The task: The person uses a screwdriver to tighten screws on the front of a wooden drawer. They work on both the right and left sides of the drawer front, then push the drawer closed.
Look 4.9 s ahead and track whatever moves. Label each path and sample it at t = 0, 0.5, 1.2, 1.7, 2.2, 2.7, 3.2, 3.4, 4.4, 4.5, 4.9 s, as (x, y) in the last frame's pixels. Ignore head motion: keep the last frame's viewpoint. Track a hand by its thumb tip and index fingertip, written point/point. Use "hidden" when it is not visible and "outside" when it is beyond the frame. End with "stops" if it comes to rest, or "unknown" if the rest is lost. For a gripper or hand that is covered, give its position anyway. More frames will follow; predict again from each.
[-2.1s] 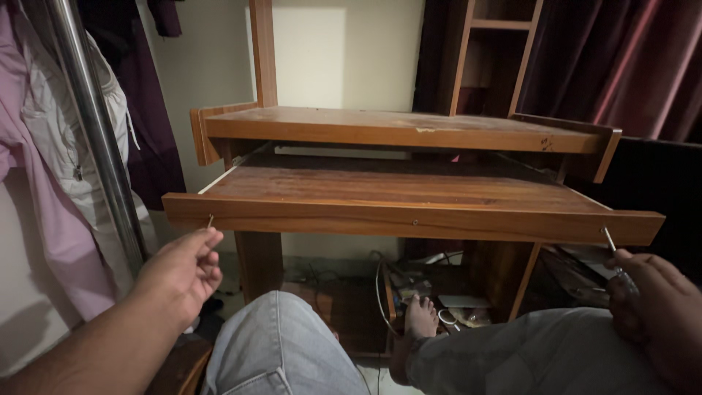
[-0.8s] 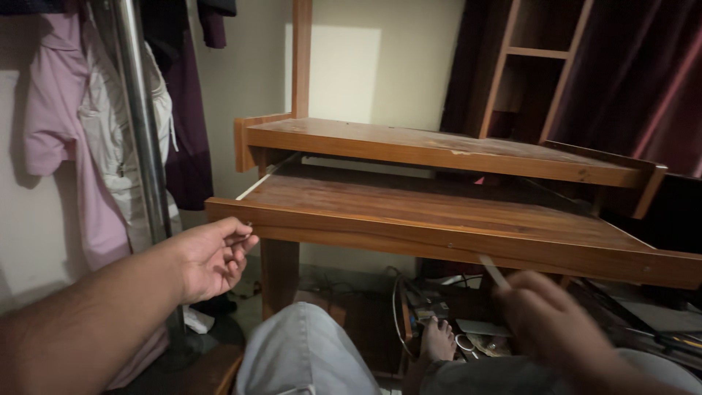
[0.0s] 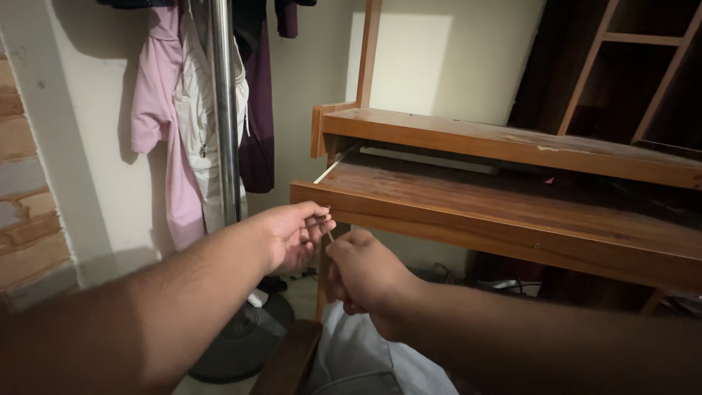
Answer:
clear-handled screwdriver: (335, 247) (328, 240) (323, 233) (322, 233) (324, 230) (322, 235) (317, 236) (318, 235) (319, 227) stops
right hand: (334, 250)/(331, 262) (338, 230)/(334, 250) (331, 230)/(324, 243) (327, 230)/(318, 247) (331, 227)/(319, 237) (326, 226)/(318, 239) (320, 217)/(312, 245) (318, 234)/(312, 249) (318, 227)/(310, 243) (321, 230)/(310, 242) (320, 222)/(315, 241)

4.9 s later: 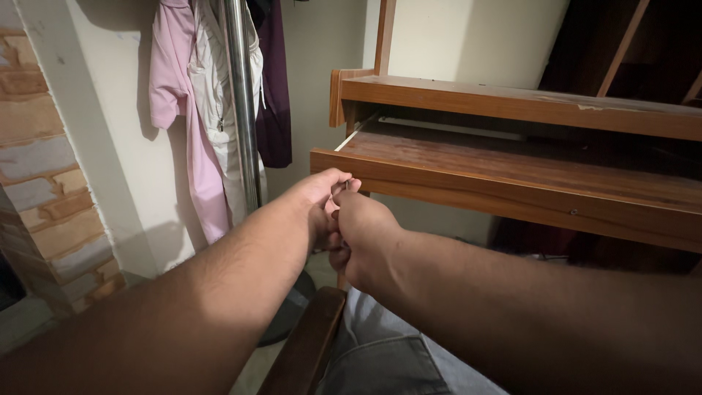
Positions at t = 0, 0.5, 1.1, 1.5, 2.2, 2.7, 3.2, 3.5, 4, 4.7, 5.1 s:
clear-handled screwdriver: (341, 197) (342, 216) (338, 207) (340, 204) (338, 202) (338, 211) (336, 214) (339, 216) (342, 218) (344, 211) (336, 216)
left hand: (348, 175)/(352, 181) (351, 177)/(354, 187) (351, 178)/(349, 184) (351, 177)/(347, 186) (350, 172)/(352, 185) (354, 174)/(357, 182) (350, 174)/(352, 182) (353, 172)/(352, 183) (354, 173)/(352, 183) (336, 183)/(335, 204) (311, 214)/(333, 231)

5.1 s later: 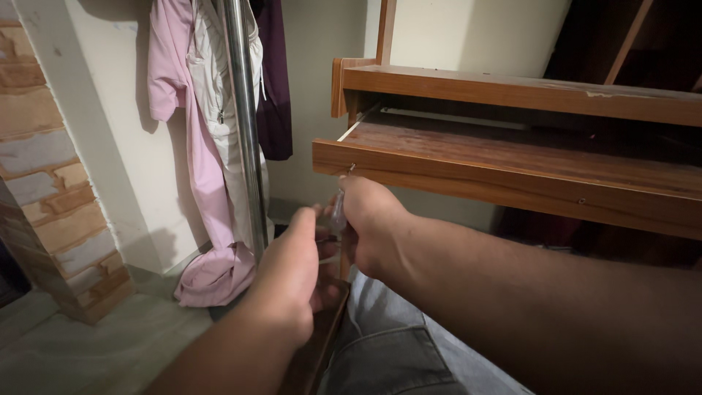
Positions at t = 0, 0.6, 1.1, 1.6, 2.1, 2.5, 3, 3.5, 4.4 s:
left hand: (313, 207)/(335, 224) (335, 209)/(334, 223) (336, 212)/(327, 228) (318, 196)/(333, 223) (335, 199)/(323, 212) (330, 198)/(346, 213) (335, 200)/(333, 216) stops
right hand: (346, 181)/(331, 202) (362, 168)/(356, 189) (411, 175)/(428, 157) (413, 183)/(426, 157) (413, 185)/(428, 158) stops

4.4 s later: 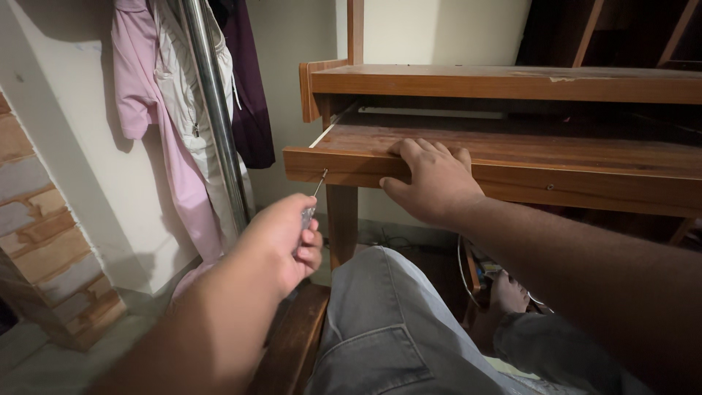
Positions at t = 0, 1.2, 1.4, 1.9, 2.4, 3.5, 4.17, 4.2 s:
left hand: (311, 200)/(307, 215) (303, 196)/(310, 213) (300, 204)/(318, 215) (309, 194)/(309, 216) (314, 198)/(311, 213) (309, 195)/(320, 204) stops

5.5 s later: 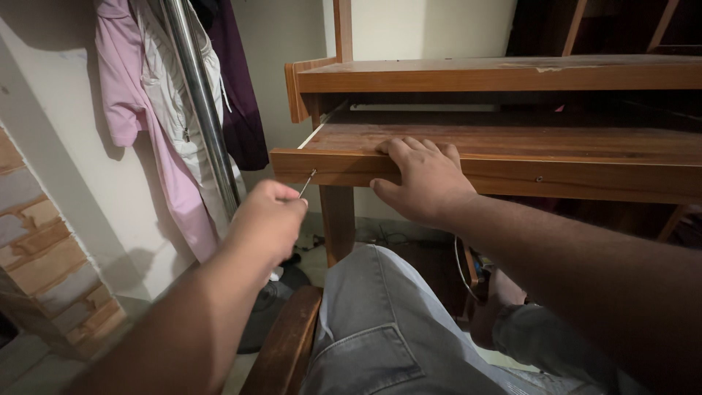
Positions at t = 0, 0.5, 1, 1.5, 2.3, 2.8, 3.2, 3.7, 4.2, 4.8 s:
clear-handled screwdriver: (298, 199) (292, 212) (290, 213) (286, 211) (289, 211) (294, 205) (287, 212) (283, 209) (294, 198) (292, 209)
left hand: (301, 201)/(296, 203) (298, 196)/(298, 201) (294, 198)/(296, 207) (289, 200)/(292, 208) (293, 200)/(300, 205) (288, 204)/(285, 202) (289, 202)/(295, 207) (286, 199)/(288, 211) (292, 200)/(273, 176) (290, 205)/(285, 200)

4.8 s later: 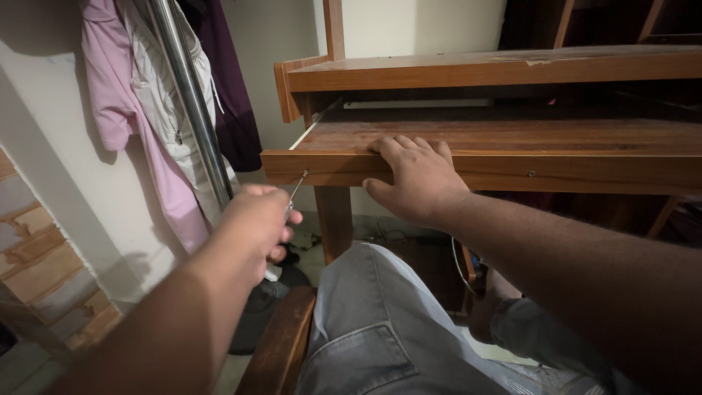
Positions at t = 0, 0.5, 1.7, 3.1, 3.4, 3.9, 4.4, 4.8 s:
left hand: (284, 203)/(280, 198) (285, 198)/(291, 205) (283, 207)/(302, 221) (284, 201)/(296, 212) (288, 202)/(294, 208) (288, 205)/(290, 220) (284, 203)/(297, 209) (283, 204)/(287, 216)

